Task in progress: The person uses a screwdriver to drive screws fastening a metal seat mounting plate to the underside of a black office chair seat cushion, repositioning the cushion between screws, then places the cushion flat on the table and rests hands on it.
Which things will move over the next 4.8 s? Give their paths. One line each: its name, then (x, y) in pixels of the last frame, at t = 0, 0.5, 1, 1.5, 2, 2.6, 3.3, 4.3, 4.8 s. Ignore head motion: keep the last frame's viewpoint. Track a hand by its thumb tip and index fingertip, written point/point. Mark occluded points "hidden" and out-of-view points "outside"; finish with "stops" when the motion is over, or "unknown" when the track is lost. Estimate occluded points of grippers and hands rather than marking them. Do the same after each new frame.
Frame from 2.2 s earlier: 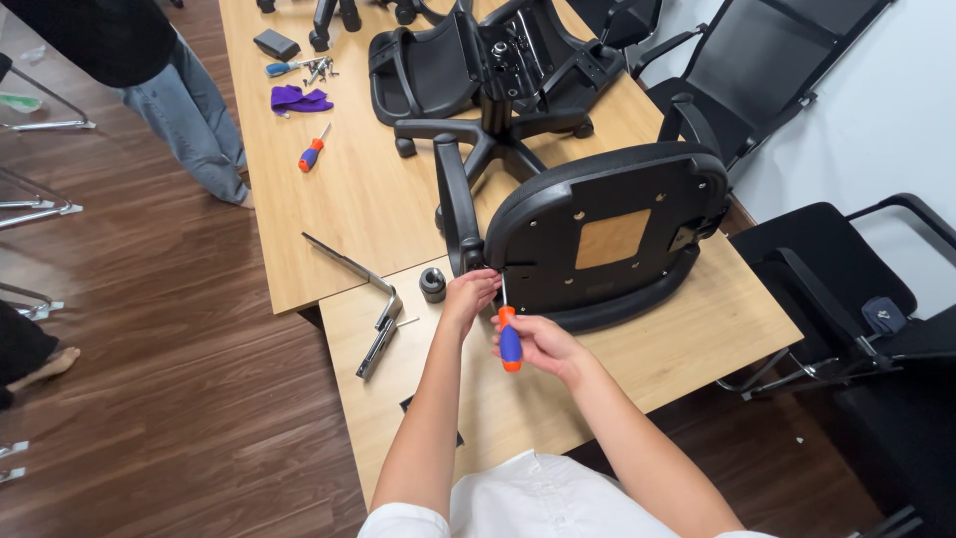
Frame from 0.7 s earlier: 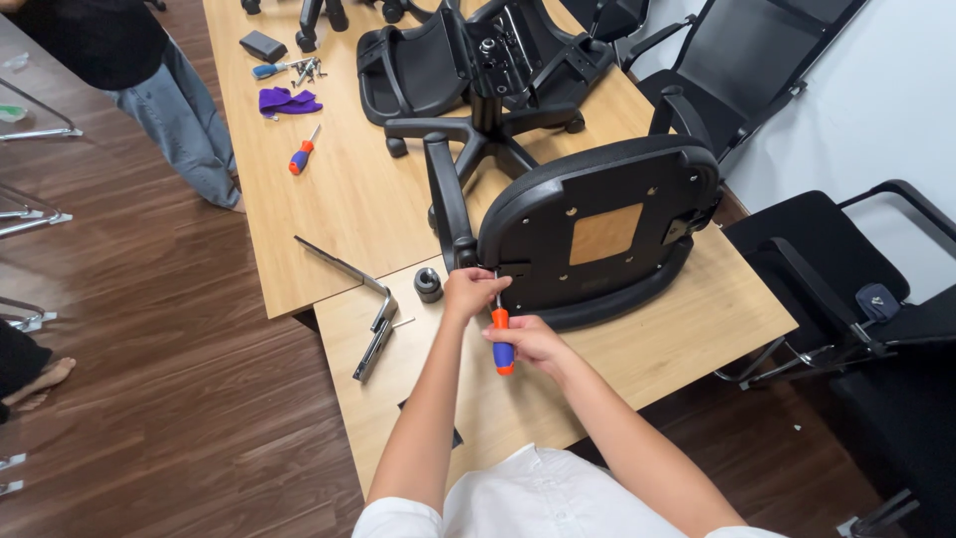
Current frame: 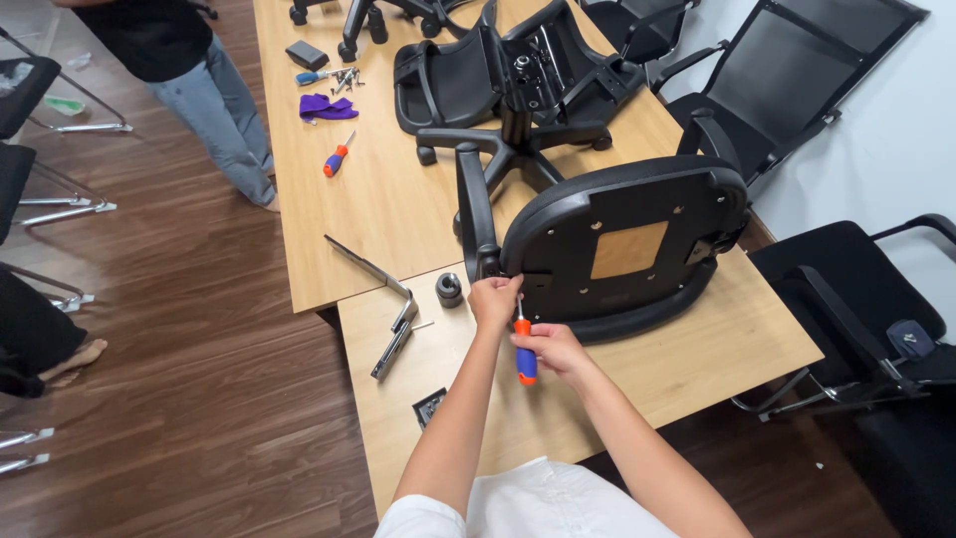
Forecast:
orange and blue screwdriver: (524, 345) (528, 347) (551, 335) (552, 291) (543, 290) (541, 287) (535, 282) (521, 281) (518, 180)
black loop armrest: (475, 211) (475, 211) (475, 211) (475, 211) (475, 211) (475, 211) (475, 211) (472, 231) (433, 140)
left hand: (521, 276)/(518, 289) (520, 280)/(512, 286) (516, 282)/(508, 290) (519, 286)/(511, 292) (517, 288)/(509, 291) (455, 371)/(440, 370) (449, 424)/(452, 421) (493, 297)/(459, 273) (466, 206)/(436, 164)
right hand: (513, 336)/(515, 339) (515, 339)/(521, 339) (546, 346)/(545, 336) (543, 290)/(551, 282) (547, 297)/(540, 289) (536, 287)/(538, 287) (529, 281)/(532, 283) (523, 283)/(518, 277) (502, 182)/(510, 177)

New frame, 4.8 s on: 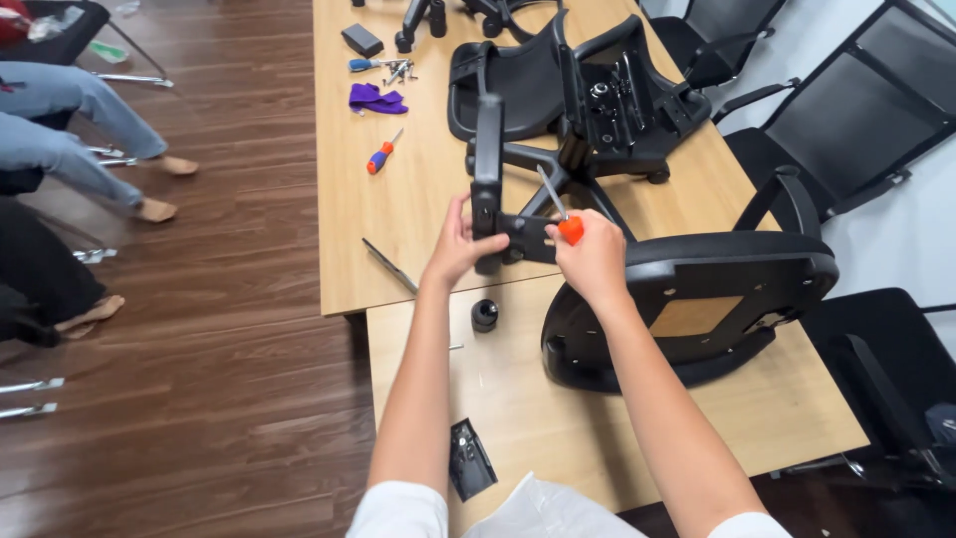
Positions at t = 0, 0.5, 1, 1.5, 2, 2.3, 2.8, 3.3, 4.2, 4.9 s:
orange and blue screwdriver: (569, 229) (563, 206) (559, 198) (559, 198) (565, 198) (597, 212) (593, 256) (651, 274) (760, 395) (784, 385)
black chair seat cushion: (689, 311) (675, 310) (665, 302) (664, 295) (666, 303) (660, 312) (665, 315) (656, 314) (622, 314) (622, 314)
black loop armrest: (488, 182) (459, 174) (451, 215) (444, 220) (428, 235) stops
left hand: (506, 241)/(479, 191) (502, 232)/(484, 182) (504, 239)/(480, 201) (499, 248)/(478, 209) (511, 210)/(500, 197) (535, 208)/(532, 202) (555, 214)/(556, 212) (631, 233)/(626, 239) (747, 361)/(724, 343) (762, 347)/(739, 329)
right hand: (551, 228)/(560, 223) (562, 218)/(573, 196) (558, 211)/(562, 190) (556, 209)/(564, 185) (558, 209)/(564, 193) (588, 222)/(600, 203) (585, 264)/(597, 245) (640, 283)/(650, 263) (774, 386)/(744, 382) (792, 373)/(768, 369)

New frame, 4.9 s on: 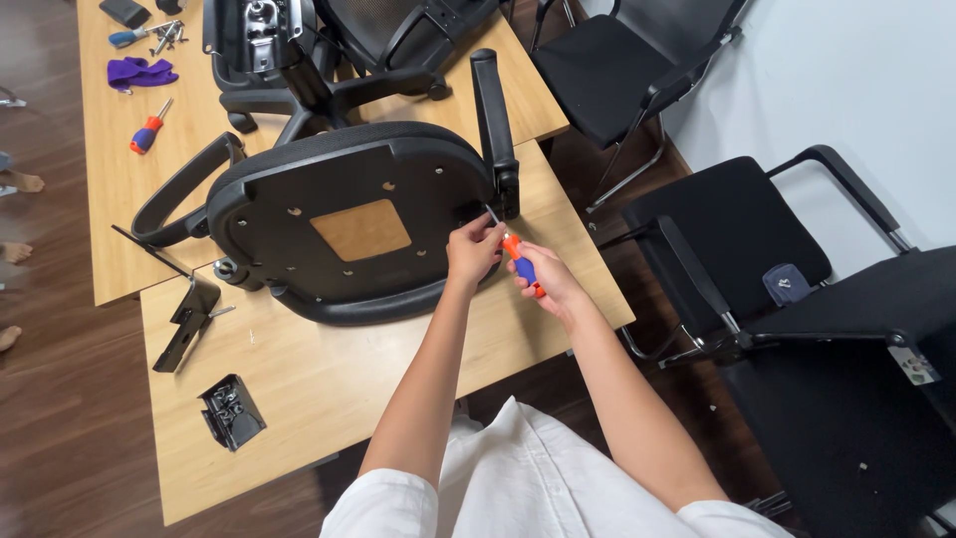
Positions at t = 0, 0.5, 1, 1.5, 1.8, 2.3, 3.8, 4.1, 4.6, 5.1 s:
left hand: (503, 224)/(492, 212) (503, 225)/(493, 213) (464, 198)/(462, 196) (481, 173)/(463, 138) (483, 177)/(461, 134) (490, 182)/(471, 144) (501, 216)/(503, 219) (503, 213)/(504, 207) (500, 219)/(504, 213) (502, 217)/(503, 216)

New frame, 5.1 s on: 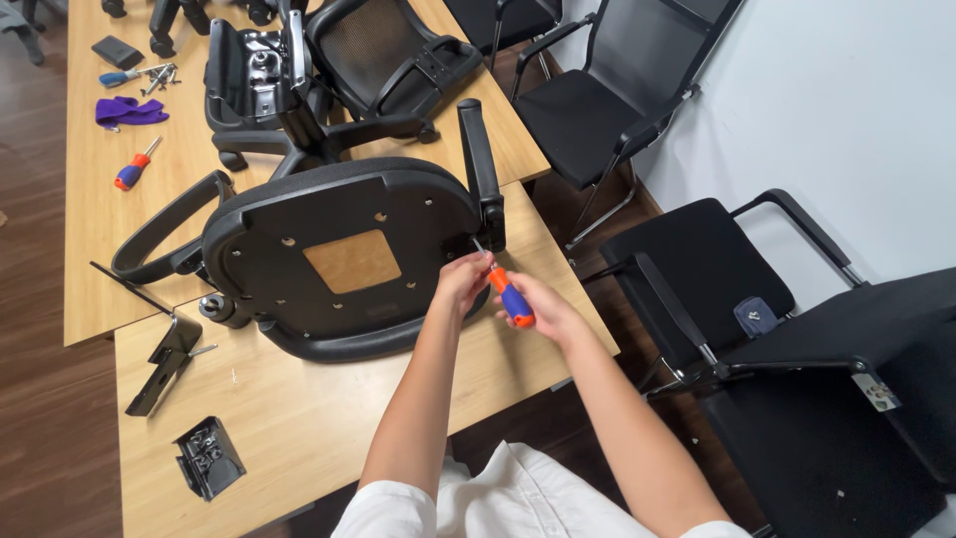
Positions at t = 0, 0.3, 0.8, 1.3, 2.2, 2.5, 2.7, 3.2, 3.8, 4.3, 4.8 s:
orange and blue screwdriver: (505, 288) (502, 289) (497, 289) (503, 289) (510, 277) (514, 284) (517, 283) (430, 314) (306, 377) (307, 367) (347, 348)
left hand: (489, 255)/(489, 254) (483, 254)/(489, 247) (479, 255)/(488, 251) (487, 257)/(488, 254) (478, 237)/(481, 242) (476, 241)/(484, 245) (466, 247)/(469, 246) (370, 305)/(369, 294) (222, 415)/(219, 416) (248, 412)/(244, 410) (201, 364)/(204, 363)
right hand: (505, 273)/(501, 287) (497, 286)/(490, 295) (505, 276)/(482, 295) (494, 276)/(499, 279) (502, 278)/(504, 286) (505, 293)/(514, 279) (509, 296)/(512, 280) (426, 329)/(421, 316) (301, 391)/(300, 380) (300, 381)/(303, 370) (339, 356)/(341, 346)

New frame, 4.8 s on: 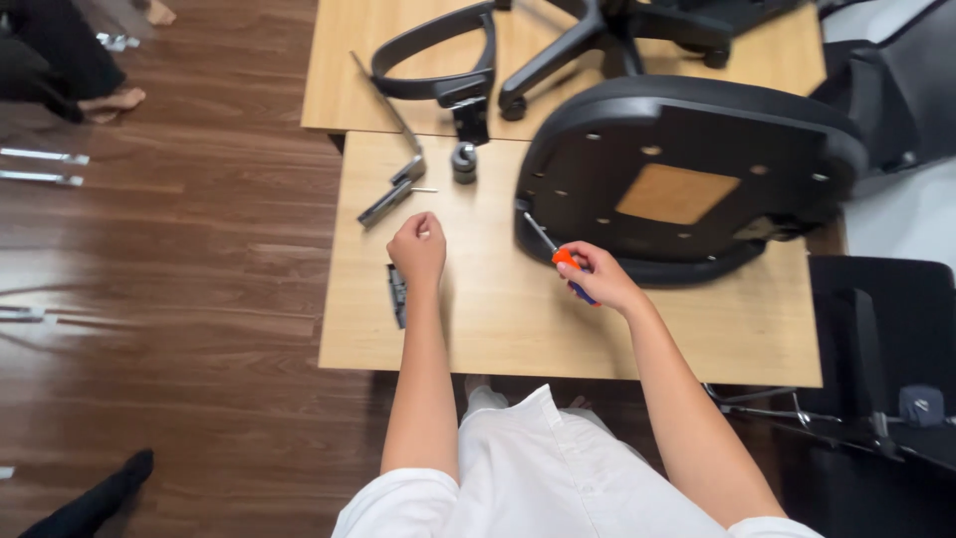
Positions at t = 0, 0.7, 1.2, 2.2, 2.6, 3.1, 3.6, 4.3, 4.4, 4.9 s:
orange and blue screwdriver: (566, 262) (708, 291) (719, 284) (713, 279) (724, 282) (723, 296) (720, 291) (741, 287) (749, 281) (746, 243)
black chair seat cushion: (680, 185) (680, 185) (680, 185) (680, 185) (680, 185) (680, 185) (680, 185) (680, 185) (680, 185) (657, 154)
left hand: (430, 214)/(427, 213) (679, 245)/(669, 240) (708, 252)/(695, 228) (716, 246)/(702, 245) (720, 255)/(705, 254) (730, 265)/(715, 262) (727, 264)/(701, 267) (737, 263)/(721, 271) (726, 257)/(717, 267) (728, 223)/(709, 231)
right hand: (559, 266)/(557, 257) (719, 278)/(702, 274) (727, 273)/(707, 271) (718, 271)/(698, 282) (724, 279)/(714, 285) (741, 283)/(712, 291) (736, 278)/(722, 285) (732, 291)/(740, 296) (751, 285)/(755, 288) (755, 246)/(732, 267)

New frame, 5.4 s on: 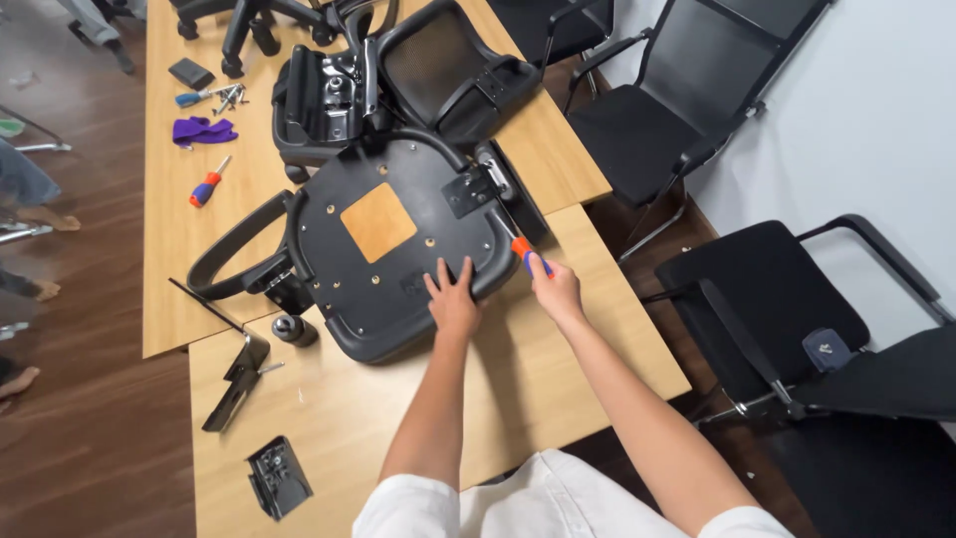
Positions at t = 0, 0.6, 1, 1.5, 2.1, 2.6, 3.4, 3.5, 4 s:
orange and blue screwdriver: (526, 251) (510, 205) (497, 164) (482, 144) (479, 146) (481, 145) (441, 147) stops
black chair seat cushion: (391, 239) (381, 222) (396, 231) (400, 223) stops
left hand: (487, 305)/(468, 260) (482, 263)/(467, 238) (480, 241)/(452, 207) (472, 219)/(450, 196) (484, 179)/(487, 156) (484, 179)/(490, 156) (454, 176)/(452, 159) stops
right hand: (531, 257)/(533, 282) (511, 203)/(521, 213) (492, 167)/(505, 158) (471, 139)/(488, 141) (471, 149)/(485, 143) (471, 150)/(487, 145) (433, 158)/(439, 138) stops

